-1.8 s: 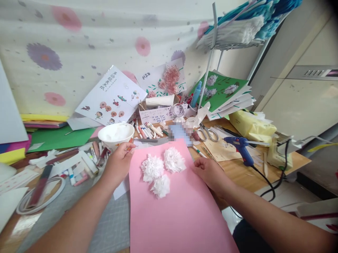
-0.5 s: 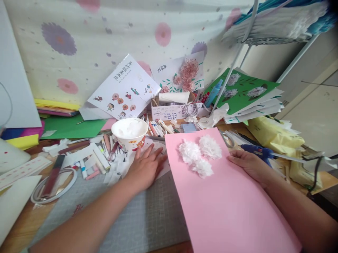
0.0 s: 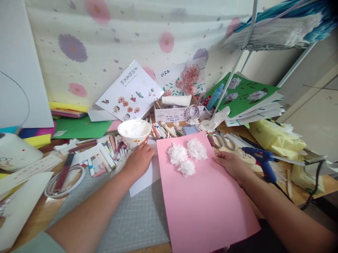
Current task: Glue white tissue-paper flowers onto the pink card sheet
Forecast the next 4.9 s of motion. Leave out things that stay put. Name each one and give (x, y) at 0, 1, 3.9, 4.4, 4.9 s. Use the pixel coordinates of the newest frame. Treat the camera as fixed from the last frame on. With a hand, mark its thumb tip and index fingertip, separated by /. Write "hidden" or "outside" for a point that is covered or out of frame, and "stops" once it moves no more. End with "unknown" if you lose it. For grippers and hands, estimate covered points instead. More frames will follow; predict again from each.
pink card sheet with white tissue flowers: (202, 188) (175, 186) (183, 180) stops
blue hot glue gun: (262, 157) (262, 157) (262, 157) (288, 157) (286, 161)
left hand: (155, 159)/(154, 154) (129, 165)/(127, 171) unknown
right hand: (209, 155)/(213, 161) (186, 155)/(187, 152) (268, 166)/(278, 173) (272, 158)/(272, 160) (268, 172)/(263, 169)

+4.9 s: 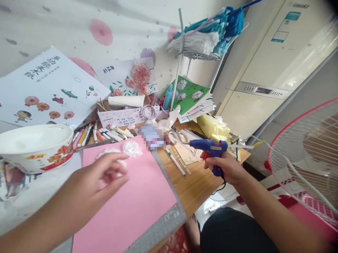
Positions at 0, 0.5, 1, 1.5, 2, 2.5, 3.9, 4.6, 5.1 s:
blue hot glue gun: (212, 148) (216, 152) (210, 166) (202, 164) (210, 150) (198, 154) (199, 159) stops
translucent hot glue stick: hidden (182, 162) (172, 172) (169, 174) (168, 173) (170, 176) (161, 195) (165, 200) (160, 193)
left hand: (128, 175)/(124, 163) (168, 155)/(164, 156) (156, 165)/(147, 172) (155, 167)/(144, 174) (150, 164)/(141, 170) (146, 164)/(139, 170) (138, 195)/(134, 202) (136, 200)/(131, 205) (136, 197)/(137, 203)
right hand: (204, 161)/(203, 158) (208, 167)/(205, 164) (201, 187)/(199, 177) (194, 185)/(192, 178) (200, 161)/(200, 157) (192, 158)/(195, 158) (170, 195)/(177, 209) (178, 200)/(186, 218) (159, 202)/(165, 223)

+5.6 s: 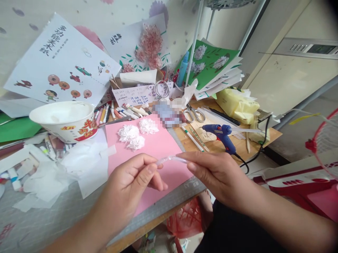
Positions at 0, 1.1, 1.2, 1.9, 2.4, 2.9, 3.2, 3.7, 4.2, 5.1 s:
translucent hot glue stick: (178, 160) (180, 168) (180, 168) (178, 168) (179, 175) (180, 176) (181, 173) (181, 169) (180, 174) (181, 174)
left hand: (155, 163)/(159, 173) (162, 167)/(161, 192) (165, 168)/(164, 190) (163, 170)/(164, 186) (162, 174)/(163, 186) (163, 174)/(162, 188) (164, 173)/(163, 186) (166, 177)/(163, 187) (164, 179)/(164, 187) (170, 181)/(165, 195)
right hand: (185, 164)/(172, 160) (196, 161)/(184, 163) (198, 159)/(185, 162) (188, 169)/(183, 174) (186, 175)/(184, 185) (186, 175)/(186, 186) (189, 172)/(188, 182) (189, 168)/(189, 178) (187, 172)/(188, 183) (185, 173)/(190, 186)

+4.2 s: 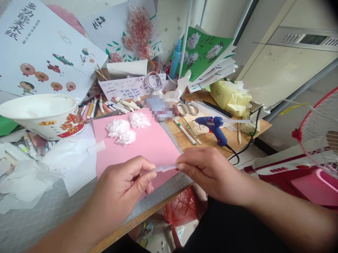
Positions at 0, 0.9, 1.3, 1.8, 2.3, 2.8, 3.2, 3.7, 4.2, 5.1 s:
translucent hot glue stick: (170, 167) (170, 168) (172, 164) (173, 168) (173, 168) (162, 158) (150, 168) (157, 172) (156, 182) (170, 167)
left hand: (153, 173)/(153, 181) (159, 175)/(154, 189) (155, 170)/(152, 180) (152, 173)/(154, 177) (155, 169)/(154, 179) (150, 160)/(151, 168) (151, 163)/(149, 177) (162, 162)/(156, 177) (153, 162)/(152, 178) (154, 167)/(155, 169)
right hand: (177, 165)/(177, 176) (175, 166)/(180, 179) (177, 166)/(176, 175) (178, 169)/(175, 173) (174, 170)/(172, 172) (156, 164)/(157, 171) (142, 167)/(154, 167) (155, 172)/(172, 152) (146, 175)/(164, 174) (174, 169)/(170, 183)

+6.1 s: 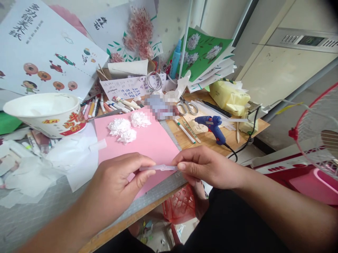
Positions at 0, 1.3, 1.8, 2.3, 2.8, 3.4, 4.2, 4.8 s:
translucent hot glue stick: (169, 168) (159, 172) (158, 174) (158, 171) (160, 171) (162, 168) (157, 167) (164, 164)
left hand: (153, 167)/(155, 173) (156, 171)/(158, 180) (156, 171)/(146, 191) (157, 169)/(146, 189) (158, 171)/(158, 177) (157, 171)/(158, 169) (155, 169)/(156, 167) (166, 168)/(155, 183)
right hand: (170, 169)/(175, 177) (160, 170)/(164, 177) (155, 178)/(162, 178) (152, 174)/(157, 178) (156, 171)/(161, 175) (158, 172)/(163, 172) (157, 167)/(158, 167) (158, 167)/(155, 172)

